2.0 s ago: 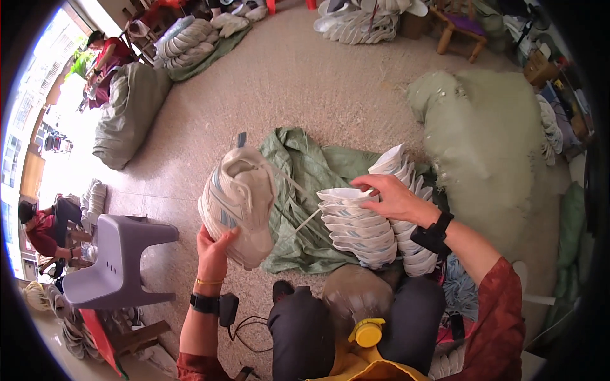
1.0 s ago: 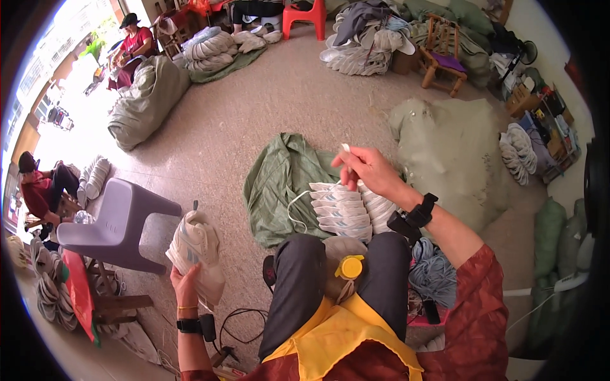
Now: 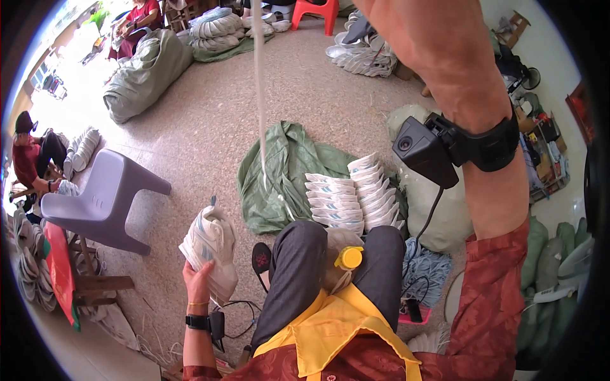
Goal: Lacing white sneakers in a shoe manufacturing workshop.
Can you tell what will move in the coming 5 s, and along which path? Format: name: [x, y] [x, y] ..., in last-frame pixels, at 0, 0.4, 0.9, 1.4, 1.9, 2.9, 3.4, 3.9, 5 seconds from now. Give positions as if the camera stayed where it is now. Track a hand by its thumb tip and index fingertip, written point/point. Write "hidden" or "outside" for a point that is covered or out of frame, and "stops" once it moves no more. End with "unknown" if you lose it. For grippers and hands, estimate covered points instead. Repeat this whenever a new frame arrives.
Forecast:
stack of white sneaker uppers: [210, 250] [207, 257] [192, 248] [207, 239] [223, 230] [271, 231] [276, 236] [353, 202] [380, 231]
white lace: [262, 129] [204, 174] [217, 197] [252, 228] stops
left hand: [214, 259]/[204, 245] [208, 265]/[199, 253] [195, 260]/[184, 250] [214, 257]/[201, 244] [248, 257]/[239, 240] [256, 244]/[259, 230] [264, 246]/[266, 229] [300, 205]/[324, 191] [345, 238]/[363, 227]

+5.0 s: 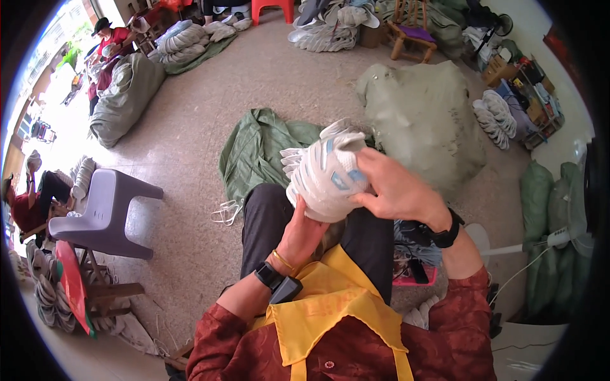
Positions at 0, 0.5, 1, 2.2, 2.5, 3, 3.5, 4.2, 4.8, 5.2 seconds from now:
stack of white sneaker uppers: [326, 178] [322, 197] [320, 198] [318, 204] [319, 205] [316, 206] [315, 208] [314, 206] [317, 205] [318, 203]
light blue shoelace: hidden hidden hidden hidden hidden hidden hidden [390, 223] [406, 203] [390, 214]
left hand: [298, 194]/[319, 183] [299, 224]/[317, 224] [298, 227]/[288, 225] [304, 235]/[305, 226] [304, 236]/[305, 227] [296, 236]/[296, 226] [293, 237]/[291, 228] [290, 238]/[285, 230] [296, 241]/[288, 231] [331, 221]/[327, 216]
right hand: [356, 195]/[348, 165] [340, 224]/[332, 209] [334, 235]/[327, 228] [341, 232]/[343, 213] [342, 232]/[342, 214] [347, 231]/[348, 216] [388, 237]/[389, 236] [389, 228]/[391, 227] [370, 201]/[370, 200] [325, 241]/[326, 230]

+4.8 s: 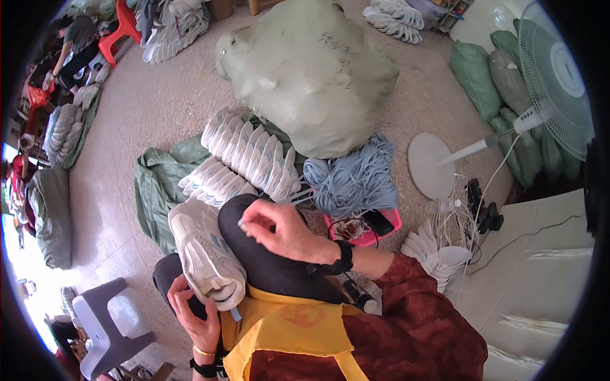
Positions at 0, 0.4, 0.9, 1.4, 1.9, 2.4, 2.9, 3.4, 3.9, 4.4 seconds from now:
light blue shoelace: [294, 199] [267, 239] [273, 247] [232, 286] [237, 254] [243, 239] [215, 283] [214, 293] [226, 257] [232, 266]
left hand: [208, 299]/[194, 296] [199, 296]/[200, 284] [215, 314]/[212, 314] [192, 321]/[191, 324] [146, 329]/[159, 334] [126, 314]/[137, 323] [187, 301]/[191, 307] [212, 294]/[207, 297] [208, 277]/[196, 279] [215, 285]/[203, 287]
right hand: [246, 227]/[247, 223] [212, 308]/[205, 301] [235, 289]/[232, 288] [279, 231]/[277, 229] [359, 142]/[356, 142] [410, 122]/[408, 121] [228, 243]/[220, 236] [214, 291]/[212, 286] [226, 261]/[232, 256] [230, 271]/[234, 263]

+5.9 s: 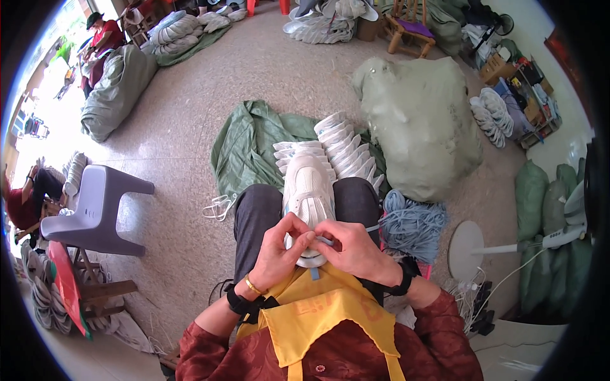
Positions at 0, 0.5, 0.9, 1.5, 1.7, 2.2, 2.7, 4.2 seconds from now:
light blue shoelace: [322, 240] [318, 232] [320, 204] [319, 203] [317, 202] [316, 203] [315, 203] [310, 201]
left hand: [311, 234]/[307, 234] [312, 228]/[306, 229] [306, 212]/[293, 212] [308, 210]/[293, 210] [308, 211]/[294, 209] [307, 210]/[294, 209] [306, 209]/[293, 209] [301, 204]/[297, 201]
right hand: [315, 242]/[320, 235] [324, 225]/[324, 224] [325, 203]/[328, 202] [324, 200]/[328, 202] [321, 202]/[323, 203] [323, 204]/[325, 200] [320, 202]/[324, 198] [318, 202]/[322, 196]

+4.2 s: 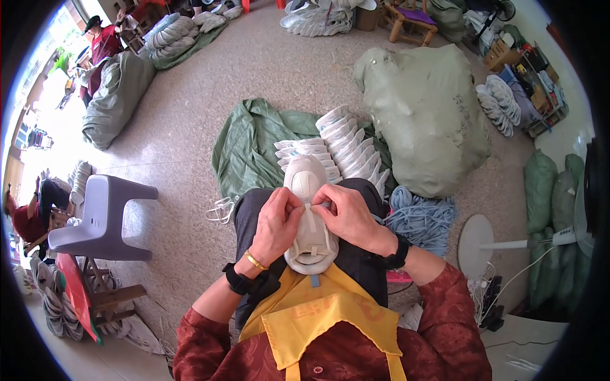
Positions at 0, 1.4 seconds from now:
left hand: [300, 209]/[295, 206] [265, 215]/[262, 211]
right hand: [317, 207]/[321, 200] [348, 205]/[348, 199]

